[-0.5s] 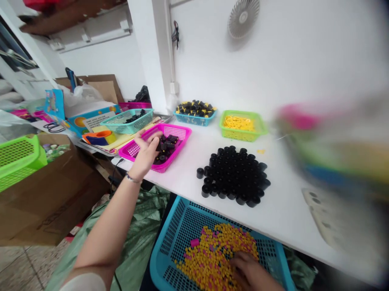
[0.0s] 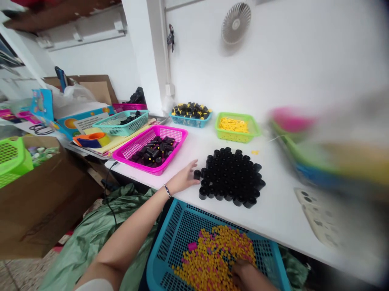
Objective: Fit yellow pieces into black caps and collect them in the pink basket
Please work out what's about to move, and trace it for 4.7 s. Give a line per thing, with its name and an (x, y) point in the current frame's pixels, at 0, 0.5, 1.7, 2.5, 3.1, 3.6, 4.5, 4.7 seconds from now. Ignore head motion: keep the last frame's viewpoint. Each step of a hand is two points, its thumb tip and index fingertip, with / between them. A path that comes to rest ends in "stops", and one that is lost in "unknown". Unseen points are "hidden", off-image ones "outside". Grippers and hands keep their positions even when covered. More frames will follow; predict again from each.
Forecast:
black cap: (197, 174) (192, 188) (191, 187) (191, 188) hidden hidden hidden hidden
black cap: (202, 193) (202, 193) (202, 193) (202, 193) (202, 193) (202, 194) (192, 192) (192, 193)
left hand: (200, 183)/(199, 162) (194, 194)/(196, 178) (193, 194)/(193, 174) (194, 193)/(193, 188) (173, 150)/(169, 134) (206, 198)/(204, 185) (193, 199)/(192, 178) (192, 199)/(192, 176)

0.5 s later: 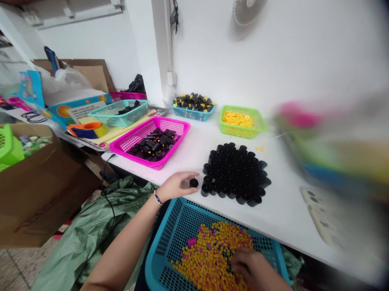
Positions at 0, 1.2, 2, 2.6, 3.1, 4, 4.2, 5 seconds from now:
black cap: (205, 190) (205, 190) (205, 190) (205, 190) (204, 190) (193, 188) stops
left hand: (196, 191)/(199, 174) (195, 190)/(195, 170) (196, 190)/(195, 184) (175, 143)/(172, 126) (209, 195)/(207, 182) (195, 195)/(194, 174) (194, 196)/(194, 172) (196, 195)/(197, 187)

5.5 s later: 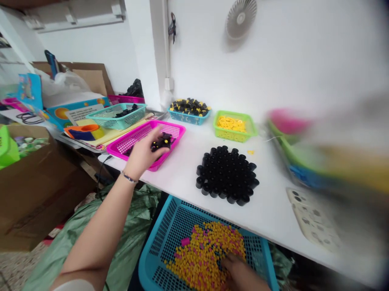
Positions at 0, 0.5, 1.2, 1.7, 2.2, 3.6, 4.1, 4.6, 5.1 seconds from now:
black cap: (199, 183) (199, 184) (189, 191) (189, 192) (190, 193) (189, 192) (188, 189) (190, 188) (160, 142)
left hand: (169, 153)/(166, 134) (203, 194)/(202, 182) (191, 202)/(194, 181) (190, 202)/(192, 177) (190, 202)/(185, 169) (190, 202)/(185, 166) (191, 199)/(192, 189) (192, 195)/(192, 191) (170, 149)/(167, 133)
right hand: (235, 283)/(222, 274) (232, 283)/(223, 276) (194, 189)/(191, 186) (190, 189)/(188, 184) (189, 191)/(184, 191) (193, 189)/(187, 192) (202, 183)/(199, 180) (216, 241)/(213, 244) (227, 263)/(218, 261)

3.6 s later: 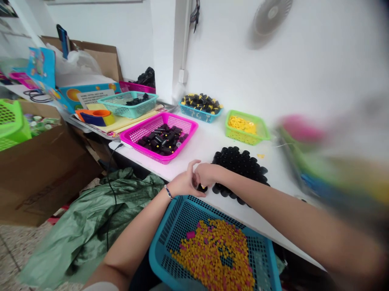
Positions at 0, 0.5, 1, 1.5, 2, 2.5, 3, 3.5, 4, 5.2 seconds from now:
black cap: (202, 188) (201, 185) (205, 184) (183, 135) hidden hidden hidden hidden hidden hidden
black cap: hidden (211, 168) (211, 168) (211, 168) (209, 170) (200, 183) stops
left hand: (204, 197)/(200, 161) (205, 194)/(205, 185) (205, 191)/(205, 187) (189, 143)/(188, 126) (211, 179)/(214, 171) (203, 191)/(205, 180) (202, 193)/(201, 183) (200, 193)/(197, 172) (200, 193)/(197, 171) (199, 193)/(197, 169)
right hand: (207, 185)/(201, 188) (223, 181)/(219, 177) (228, 237)/(223, 239) (231, 257)/(222, 254) (235, 256)/(228, 254) (226, 228)/(221, 233) (203, 181)/(200, 183) (199, 183)/(197, 182) (200, 180)/(197, 179) (196, 181)/(195, 182)

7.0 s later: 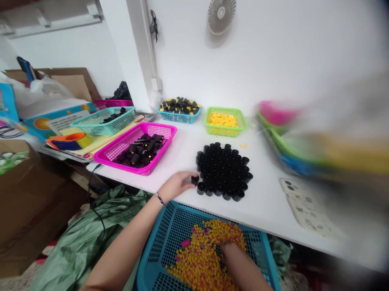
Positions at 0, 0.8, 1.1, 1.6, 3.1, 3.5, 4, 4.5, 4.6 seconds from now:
black cap: (194, 179) (185, 191) (183, 192) (183, 192) (185, 190) (186, 191) hidden hidden hidden
left hand: (197, 188)/(199, 177) (185, 199)/(190, 176) (184, 201)/(190, 176) (184, 201)/(188, 173) (185, 199)/(188, 180) (189, 198)/(191, 194) (156, 156)/(155, 144) (199, 197)/(199, 184) (194, 198)/(196, 186)
right hand: (229, 258)/(221, 260) (191, 192)/(188, 196) (188, 189)/(187, 196) (186, 191)/(188, 192) (184, 178)/(186, 178) (212, 245)/(213, 254) (218, 269)/(210, 268) (220, 259)/(213, 266) (219, 252)/(211, 258)

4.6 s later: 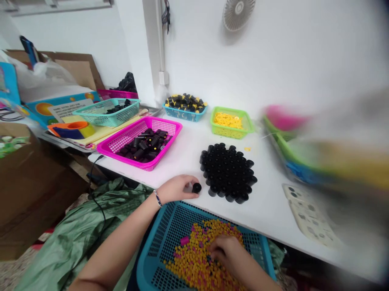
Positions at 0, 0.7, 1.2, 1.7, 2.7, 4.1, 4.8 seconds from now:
black cap: (196, 188) (190, 193) (190, 193) (190, 190) (197, 221) (191, 187) (191, 187)
left hand: (198, 197)/(200, 186) (191, 204)/(191, 190) (190, 204)/(190, 190) (189, 197)/(192, 185) (200, 223)/(205, 222) (196, 195)/(196, 182) (194, 193)/(193, 184)
right hand: (219, 252)/(210, 258) (196, 191)/(191, 194) (196, 189)/(190, 193) (200, 190)/(198, 185) (212, 202)/(202, 200) (195, 184)/(192, 190) (190, 188)/(188, 184)

